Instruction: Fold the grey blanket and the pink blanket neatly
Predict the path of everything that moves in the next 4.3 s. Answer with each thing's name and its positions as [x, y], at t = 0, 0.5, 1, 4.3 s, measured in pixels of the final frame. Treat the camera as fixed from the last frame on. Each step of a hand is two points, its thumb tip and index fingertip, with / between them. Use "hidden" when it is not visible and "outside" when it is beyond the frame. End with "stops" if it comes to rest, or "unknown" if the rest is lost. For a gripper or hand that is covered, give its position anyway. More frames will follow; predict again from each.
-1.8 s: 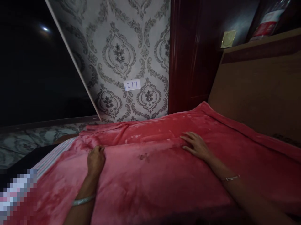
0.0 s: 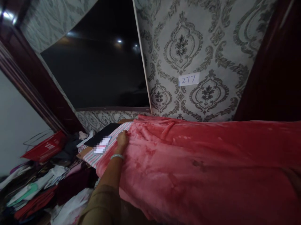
pink fleece blanket: [193, 181] [196, 183] [199, 187] [292, 198]
left hand: [125, 136]/[127, 132] [129, 132]/[130, 129] [141, 137]/[144, 137] [133, 82]/[121, 84]

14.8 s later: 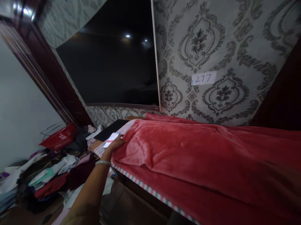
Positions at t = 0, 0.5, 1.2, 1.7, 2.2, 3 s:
pink fleece blanket: [207, 153] [206, 155] [206, 146] [194, 136] [201, 142] [228, 152]

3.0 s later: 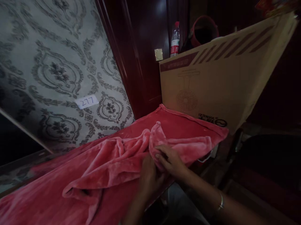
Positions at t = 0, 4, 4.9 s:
pink fleece blanket: [108, 166] [123, 156] [122, 164]
right hand: [158, 154]/[154, 153] [177, 123]/[173, 121] [182, 127]/[182, 121]

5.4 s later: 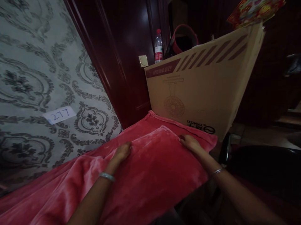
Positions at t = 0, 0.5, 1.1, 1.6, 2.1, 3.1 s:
pink fleece blanket: [118, 184] [123, 178] [129, 159] [136, 153] [142, 144] [141, 146]
left hand: [130, 148]/[132, 146] [128, 142]/[128, 142] [127, 134]/[126, 137] [143, 122]/[142, 125] unknown
right hand: [179, 140]/[178, 138] [174, 135]/[172, 133] [172, 127]/[174, 129] [178, 129]/[178, 127] [179, 128]/[178, 126] [179, 128]/[180, 129]

